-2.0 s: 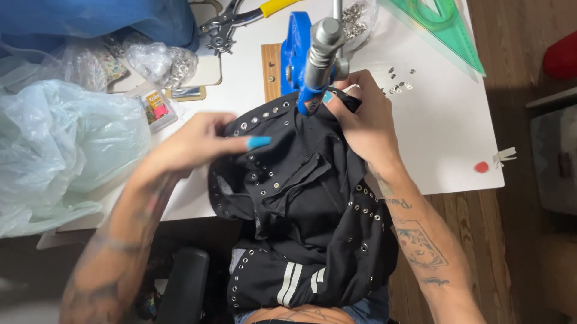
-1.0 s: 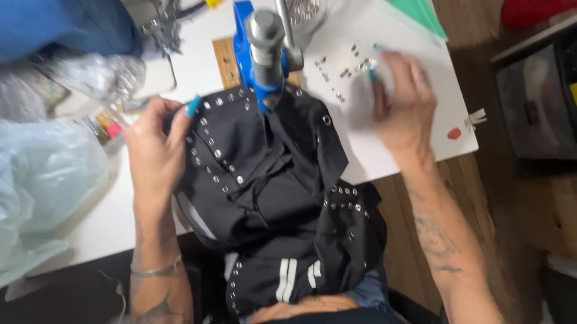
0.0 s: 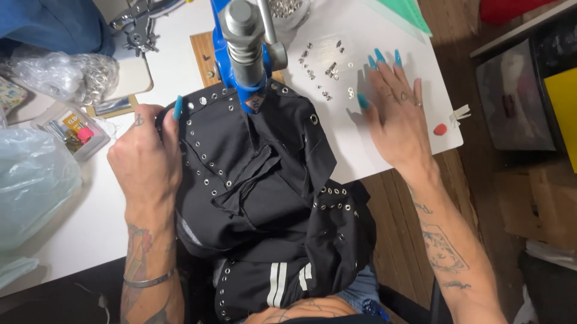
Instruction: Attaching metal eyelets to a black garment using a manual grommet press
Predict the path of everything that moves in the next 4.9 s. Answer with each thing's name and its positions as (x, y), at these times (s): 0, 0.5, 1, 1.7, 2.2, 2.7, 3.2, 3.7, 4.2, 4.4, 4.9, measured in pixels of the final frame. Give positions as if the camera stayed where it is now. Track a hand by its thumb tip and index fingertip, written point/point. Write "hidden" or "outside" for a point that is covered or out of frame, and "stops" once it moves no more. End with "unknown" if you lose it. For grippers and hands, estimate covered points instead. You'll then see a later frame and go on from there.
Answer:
black garment with eyelets: (270, 193) (273, 193) (273, 189) (266, 195) (251, 199) (248, 197) (248, 198) (260, 199) (267, 210) (268, 202) (272, 217)
metal lever of the blue grommet press: (267, 16) (267, 16) (267, 16) (267, 16) (267, 16) (267, 16) (267, 16) (278, 40) (305, 97) (329, 149) outside
small metal washer: hidden hidden (394, 118) (378, 156) (252, 103) (253, 108) (252, 107) (255, 104) hidden hidden hidden
left hand: (173, 112)/(158, 117) (173, 110)/(160, 116) (171, 111)/(162, 115) (169, 112)/(156, 119) (163, 113)/(150, 120) (166, 109)/(154, 117) (165, 110)/(154, 118) (169, 109)/(151, 120) (164, 112)/(148, 121) (164, 112)/(148, 121) (145, 122)/(144, 126)
right hand: (361, 99)/(365, 66) (382, 133)/(382, 107) (400, 136)/(406, 110) (382, 163)/(381, 159) (250, 103)/(255, 107) (240, 117)/(242, 116) (233, 120)/(236, 112) unknown

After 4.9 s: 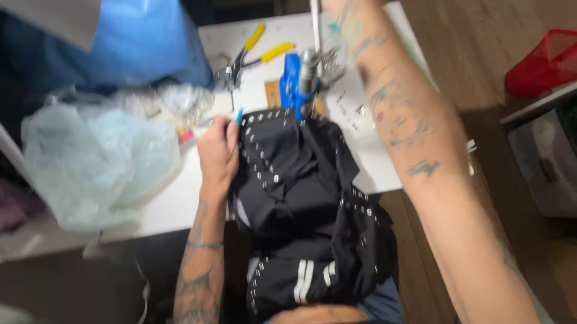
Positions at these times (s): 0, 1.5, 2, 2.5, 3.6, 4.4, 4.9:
black garment with eyelets: (308, 207) (333, 200) (325, 201) (308, 200) (317, 185) (319, 188) (318, 179)
metal lever of the blue grommet press: (316, 20) (322, 47) stops
left hand: (237, 124)/(234, 130) (304, 157)/(289, 171) (293, 162)/(286, 176) (288, 162)/(284, 176) (272, 126)/(277, 138) (265, 134)/(268, 146) (254, 111)/(258, 123)
right hand: outside (374, 176)/(378, 167) (385, 111)/(394, 114) (307, 116)/(316, 117) (349, 120)/(345, 124) (334, 109)/(335, 124) (323, 85)/(322, 95)

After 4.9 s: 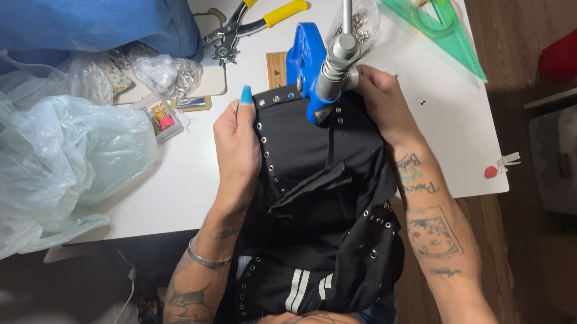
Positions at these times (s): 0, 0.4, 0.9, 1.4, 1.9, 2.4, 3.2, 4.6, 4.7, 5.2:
black garment with eyelets: (325, 202) (318, 198) (316, 196) (317, 194) (316, 194) (315, 183) (308, 209) (324, 250) (324, 250) (318, 257)
left hand: (247, 105)/(252, 122) (244, 95)/(241, 126) (249, 96)/(245, 125) (246, 93)/(242, 123) (250, 95)/(247, 123) (245, 86)/(247, 113) (242, 141)/(246, 163) (287, 257)/(300, 255) (292, 255)/(302, 258) (309, 245)/(316, 238)
right hand: (343, 76)/(340, 90) (340, 81)/(339, 84) (341, 77)/(343, 85) (349, 89)/(346, 90) (343, 76)/(344, 83) (352, 70)/(343, 64) (344, 136)/(349, 141) (393, 256)/(384, 252) (393, 275)/(379, 274) (361, 244)/(356, 239)

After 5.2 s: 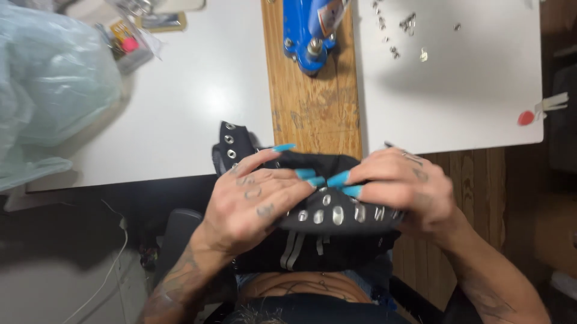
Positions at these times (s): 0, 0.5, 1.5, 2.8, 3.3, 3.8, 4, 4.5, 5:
black garment with eyelets: (311, 207) (320, 174) (317, 147) (318, 150) (319, 151) (341, 139) (336, 134) (332, 140) (328, 140)
small metal washer: hidden hidden hidden hidden hidden hidden (414, 76) (414, 113) (414, 148)
left hand: (299, 192)/(309, 184) (273, 56)/(274, 94) outside/(263, 24) outside/(268, 16) outside/(276, 11) outside/(272, 18) outside/(270, 17) stops
right hand: (365, 192)/(358, 187) (359, 42)/(341, 56) (357, 0)/(351, 3) outside (440, 62)/(447, 31) (395, 78)/(417, 22) (400, 120)/(419, 71) (422, 140)/(420, 121) (418, 150)/(422, 145)

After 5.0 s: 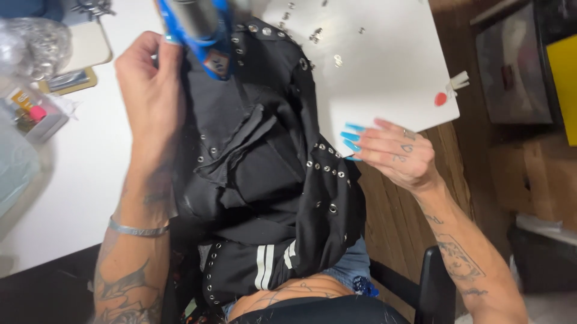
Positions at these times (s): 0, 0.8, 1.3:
black garment with eyelets: (266, 167) (224, 184) (227, 184)
small metal washer: (350, 154) (214, 74) (202, 82)
left hand: (176, 29)/(178, 62) (144, 31)/(160, 72) (147, 31)/(159, 74)
right hand: (354, 155)/(355, 150) (223, 82)/(227, 75) (209, 91)/(202, 73)

